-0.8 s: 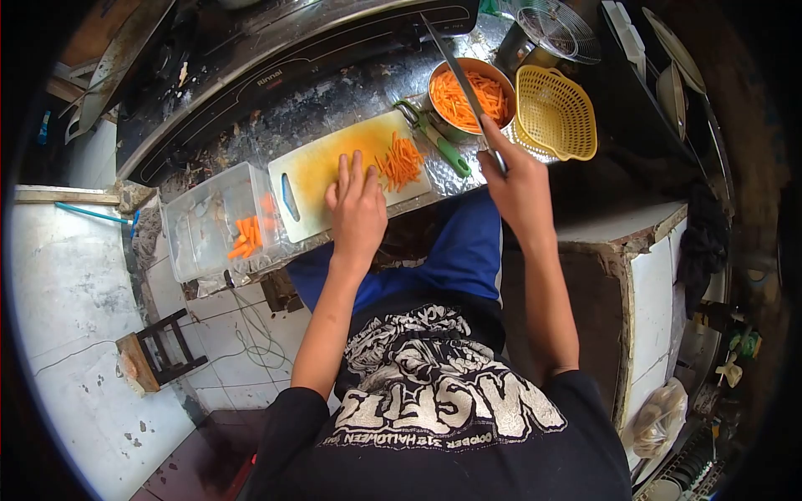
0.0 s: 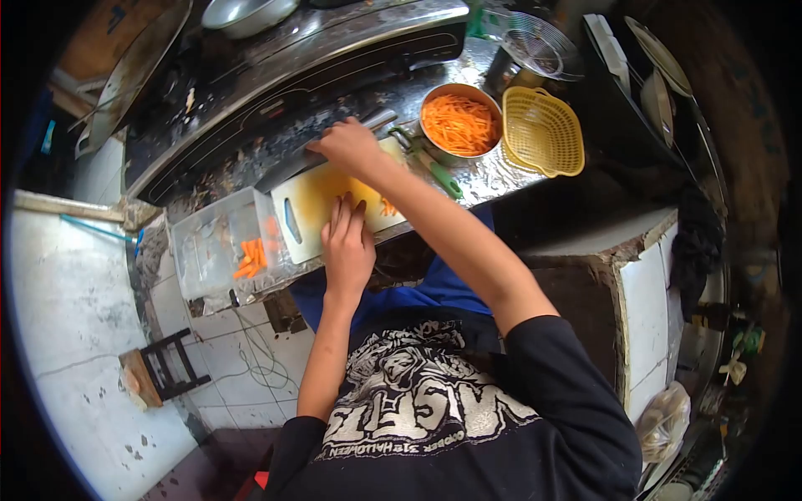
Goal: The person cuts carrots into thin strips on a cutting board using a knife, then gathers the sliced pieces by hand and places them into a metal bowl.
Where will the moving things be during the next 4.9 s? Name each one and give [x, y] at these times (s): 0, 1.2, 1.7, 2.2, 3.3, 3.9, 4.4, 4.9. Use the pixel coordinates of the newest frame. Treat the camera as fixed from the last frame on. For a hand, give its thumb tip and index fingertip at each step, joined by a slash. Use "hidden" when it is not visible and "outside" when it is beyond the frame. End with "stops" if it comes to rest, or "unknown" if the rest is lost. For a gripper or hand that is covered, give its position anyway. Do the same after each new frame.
pile of thin carrot strips: [388, 203] [388, 203] [388, 203] [376, 190] [379, 172] [452, 111] hidden hidden
right hand: [332, 150]/[310, 149] [418, 177]/[421, 175] [414, 187]/[410, 175] [371, 202]/[387, 164] [390, 158]/[384, 151] [465, 87]/[461, 81] [391, 191]/[384, 160] [384, 196]/[376, 190]

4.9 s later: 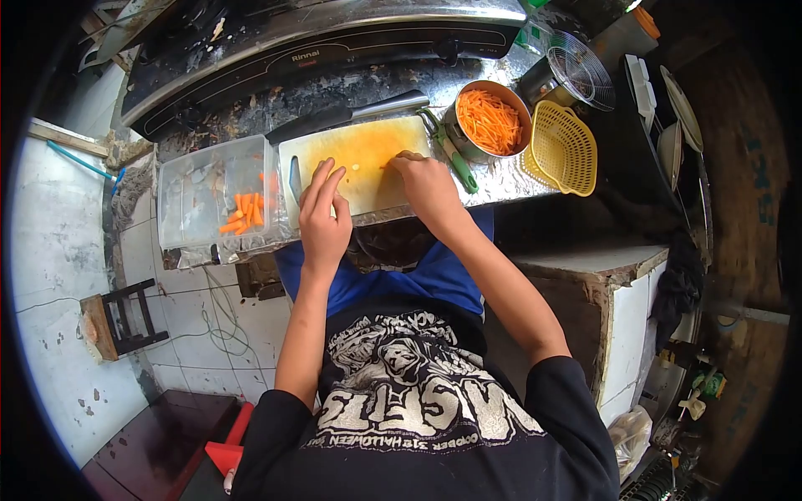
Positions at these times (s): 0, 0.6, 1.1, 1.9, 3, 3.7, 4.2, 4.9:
small bunch of carrot strips: [399, 168] [431, 138] [494, 113] hidden hidden hidden hidden hidden
few thin carrot strips: [412, 179] [412, 179] [412, 179] [412, 177] [517, 108] hidden hidden hidden
left hand: [333, 197]/[339, 170] [335, 196]/[342, 172] [372, 171]/[381, 147] [397, 171]/[402, 165] [398, 177]/[398, 170] [394, 189]/[404, 178] [392, 200]/[398, 190] [389, 219]/[398, 203]
right hand: [404, 174]/[395, 166] [426, 129]/[418, 125] [497, 102]/[498, 93] [418, 186]/[433, 144] [507, 99]/[506, 79] [418, 211]/[416, 181] [419, 216]/[418, 204] [432, 192]/[429, 172]

